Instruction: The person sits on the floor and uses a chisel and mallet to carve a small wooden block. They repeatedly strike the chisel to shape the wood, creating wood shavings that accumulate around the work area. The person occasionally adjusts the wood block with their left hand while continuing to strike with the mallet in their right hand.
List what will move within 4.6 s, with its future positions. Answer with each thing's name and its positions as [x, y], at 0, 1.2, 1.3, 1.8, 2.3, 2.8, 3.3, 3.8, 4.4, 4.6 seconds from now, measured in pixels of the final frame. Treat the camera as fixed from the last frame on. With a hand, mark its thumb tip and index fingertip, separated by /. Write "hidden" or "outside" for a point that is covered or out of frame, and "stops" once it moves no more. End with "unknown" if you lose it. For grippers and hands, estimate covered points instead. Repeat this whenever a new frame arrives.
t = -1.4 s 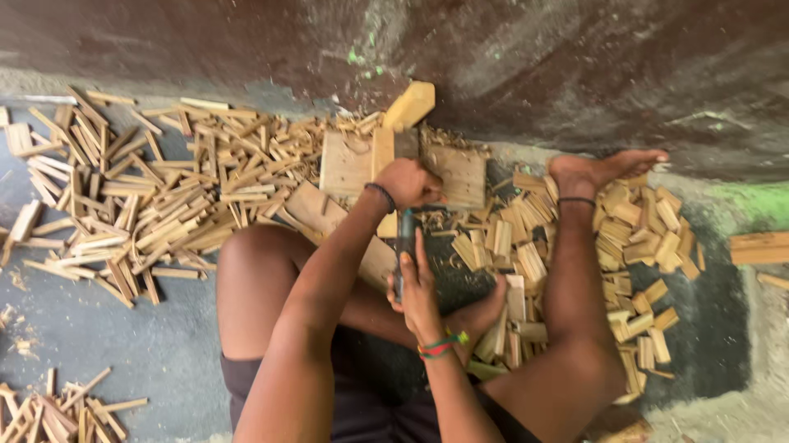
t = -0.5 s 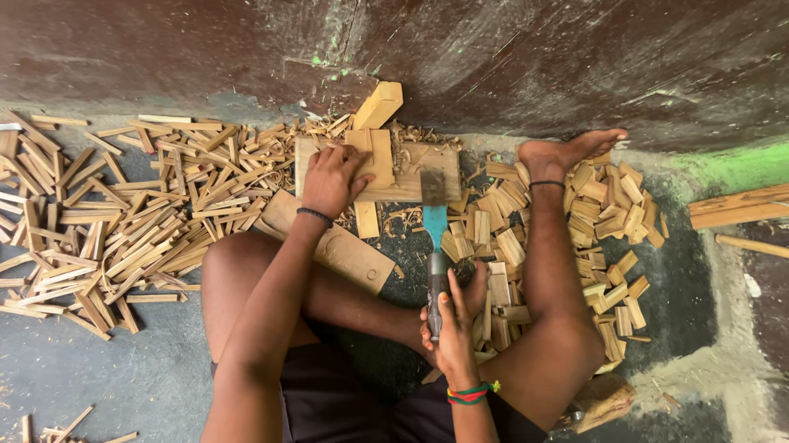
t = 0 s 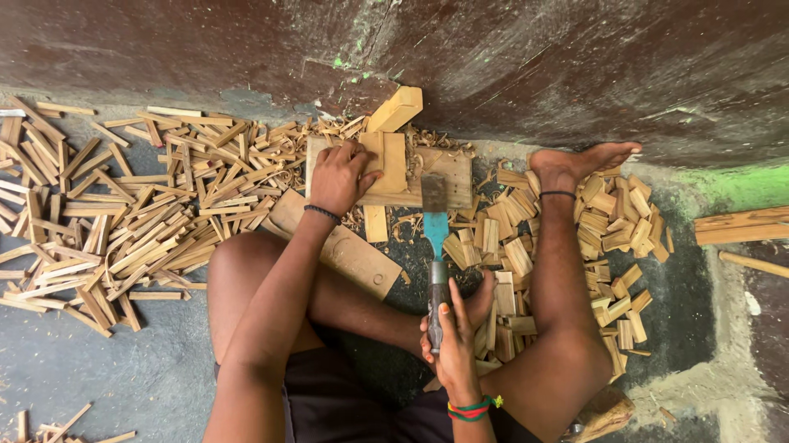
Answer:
wide chisel with teal blade and dark handle: [438, 262] [405, 263] [405, 263] [406, 268] [449, 265] [439, 260] [446, 260] stops
left hand: [380, 173]/[371, 156] [442, 255]/[425, 246] [443, 252]/[423, 246] [439, 254]/[424, 248] [468, 402]/[537, 328] [459, 411]/[485, 410] [379, 193]/[376, 156] [374, 181]/[361, 161] [376, 187]/[370, 159] [373, 181]/[364, 158]
right hand: [445, 305]/[452, 281] [423, 308]/[425, 279] [423, 309]/[424, 279] [420, 316]/[425, 288] [449, 312]/[456, 293] [610, 111]/[640, 156] [655, 148]/[621, 159] [648, 138]/[628, 147] [446, 301]/[458, 281] [445, 303]/[458, 282]

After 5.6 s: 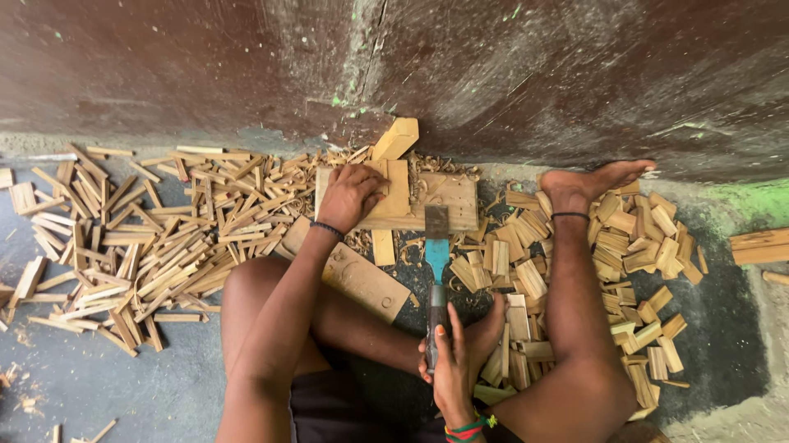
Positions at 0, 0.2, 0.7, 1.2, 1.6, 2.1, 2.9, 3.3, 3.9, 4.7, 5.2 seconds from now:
wide chisel with teal blade and dark handle: [438, 285] [442, 286] [448, 283] [420, 289] [420, 284] [418, 284] [421, 281] [407, 285] [399, 242] [425, 283] [425, 279]
left hand: [382, 197]/[386, 183] [381, 197]/[386, 185] [391, 209]/[385, 168] [456, 281]/[437, 273] [455, 271]/[433, 267] [452, 268]/[423, 265] [453, 261]/[430, 262] [440, 269]/[415, 265] [440, 231]/[424, 225] [459, 265]/[450, 261] [459, 261]/[438, 260]
right hand: [439, 330]/[448, 307] [443, 331]/[451, 309] [448, 332]/[460, 307] [436, 339]/[439, 309] [438, 331]/[440, 303] [436, 334]/[439, 304] [437, 326]/[441, 296] [411, 338]/[423, 304] [402, 281]/[411, 256] [438, 327]/[441, 296] [447, 325]/[446, 294]

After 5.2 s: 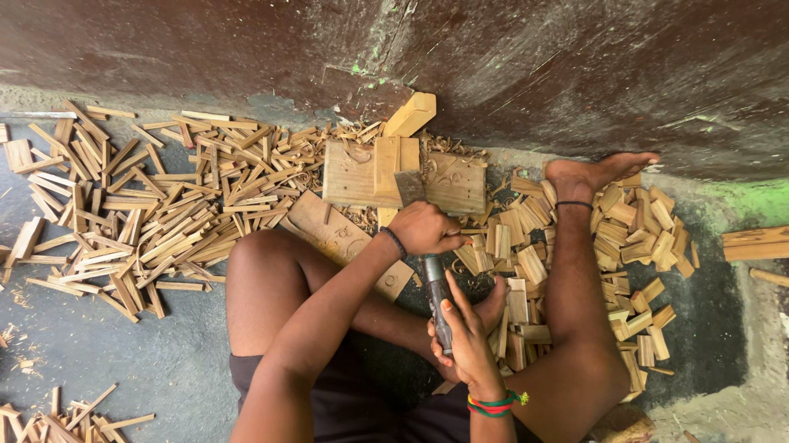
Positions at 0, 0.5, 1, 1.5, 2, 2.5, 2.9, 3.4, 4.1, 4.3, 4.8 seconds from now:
wide chisel with teal blade and dark handle: [429, 258] [423, 258] [424, 256] [417, 259] [411, 217] [435, 229] [414, 240] [415, 229] [464, 219] [459, 248] [450, 249]
left hand: [464, 242]/[442, 240] [461, 237]/[434, 238] [462, 234]/[434, 236] [457, 241]/[430, 239] [443, 201]/[440, 197] [478, 213]/[462, 209] [448, 221]/[433, 220] [450, 209]/[430, 209] [404, 200]/[394, 191] [389, 183]/[377, 163] [403, 178]/[401, 150]
right hand: [449, 304]/[448, 275] [430, 306]/[439, 274] [433, 306]/[442, 271] [417, 311]/[432, 276] [407, 255]/[422, 228] [446, 272]/[448, 246] [420, 282]/[426, 257] [420, 272]/[432, 245] [464, 264]/[468, 241] [458, 286]/[467, 267] [444, 289]/[445, 280]

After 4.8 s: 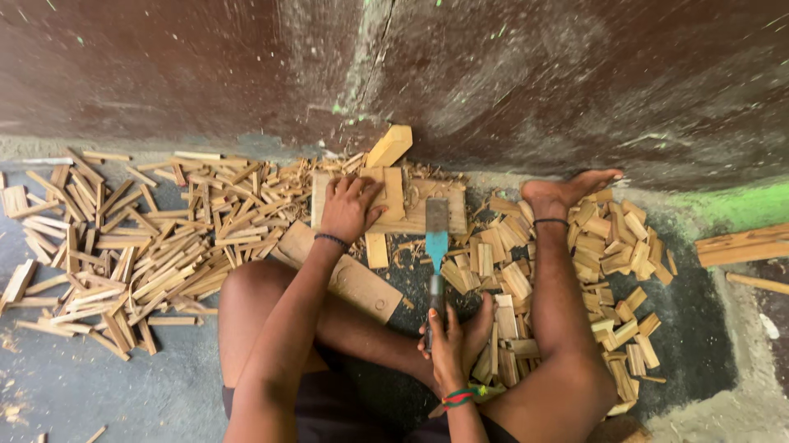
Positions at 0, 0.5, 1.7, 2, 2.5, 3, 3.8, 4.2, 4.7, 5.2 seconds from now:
wide chisel with teal blade and dark handle: [436, 272] [438, 274] [401, 282] [402, 278] [394, 270] [390, 246] [453, 285] [436, 283] [439, 269] [440, 261]
thin wooden stick: [382, 183] [381, 183] [381, 183] [381, 183] [381, 183] [381, 183] [381, 183] [376, 182] [198, 207] [170, 218]
left hand: [386, 206]/[383, 180] [375, 207]/[368, 185] [422, 260]/[416, 257] [423, 258]/[415, 257] [418, 253]/[411, 252] [417, 225]/[412, 224] [383, 202]/[356, 171] [378, 186]/[368, 175] [211, 187]/[206, 179] [177, 217]/[183, 194]
right hand: [432, 311]/[433, 303] [435, 311]/[434, 305] [412, 329]/[417, 299] [409, 328]/[417, 295] [399, 321]/[410, 290] [390, 287]/[404, 263] [452, 321]/[465, 301] [431, 323]/[445, 301] [434, 305]/[453, 283] [443, 294]/[446, 274]

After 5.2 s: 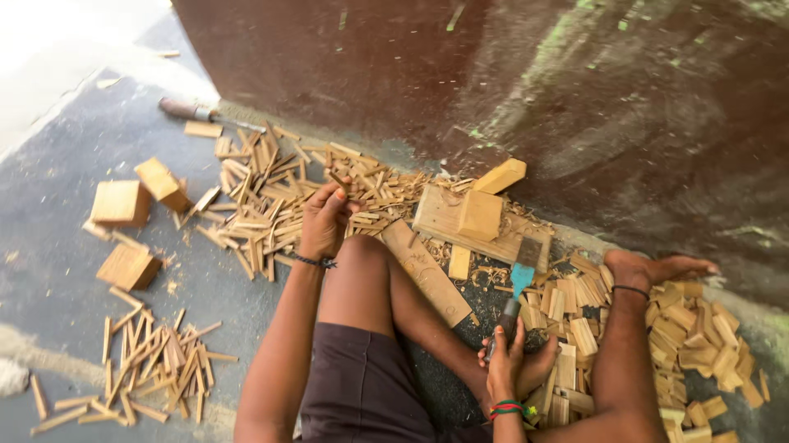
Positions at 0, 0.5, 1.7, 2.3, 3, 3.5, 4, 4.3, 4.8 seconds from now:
left hand: [344, 182]/[351, 168] [191, 279]/[188, 264] [325, 234]/[325, 197] [367, 170]/[348, 142] [357, 190]/[345, 171] [360, 171]/[363, 168] [330, 176]/[329, 173] [345, 189]/[341, 174] [365, 183]/[367, 176]
right hand: [510, 327]/[516, 313] [499, 323]/[515, 310] [497, 331]/[504, 329] [496, 328]/[499, 330] [493, 328]/[496, 330] [493, 327]/[497, 326] [493, 322]/[497, 321] [492, 318]/[495, 321] [485, 317]/[488, 321]

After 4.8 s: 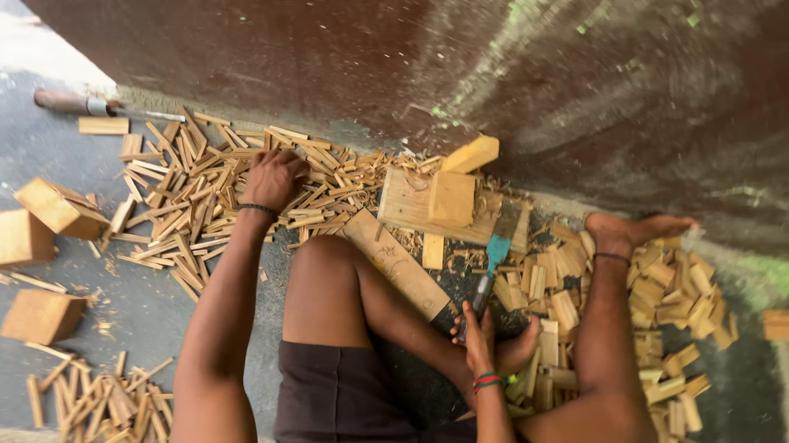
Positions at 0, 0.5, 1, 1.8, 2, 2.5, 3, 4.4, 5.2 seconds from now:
wide chisel with teal blade and dark handle: [488, 274] [481, 274] [475, 277] [484, 278] [483, 279] [486, 280] [476, 298] [461, 292] [481, 271]
thin wooden stick: [308, 180] [450, 194] [458, 196] [458, 196] [456, 197] [453, 190] stops
left hand: [314, 170]/[315, 161] [449, 188]/[456, 184] [444, 193]/[450, 176] [452, 222]/[444, 175] [452, 218]/[447, 180] [445, 210]/[445, 177] [512, 290]/[513, 261] [500, 281]/[480, 274] [518, 266]/[503, 256]
right hand: [464, 298]/[468, 299] [456, 297]/[460, 300] [451, 301]/[453, 304] [460, 303]/[463, 303] [459, 304]/[462, 304] [468, 322]/[488, 304] [482, 348]/[491, 321] [459, 345]/[472, 316] [483, 309]/[487, 287]

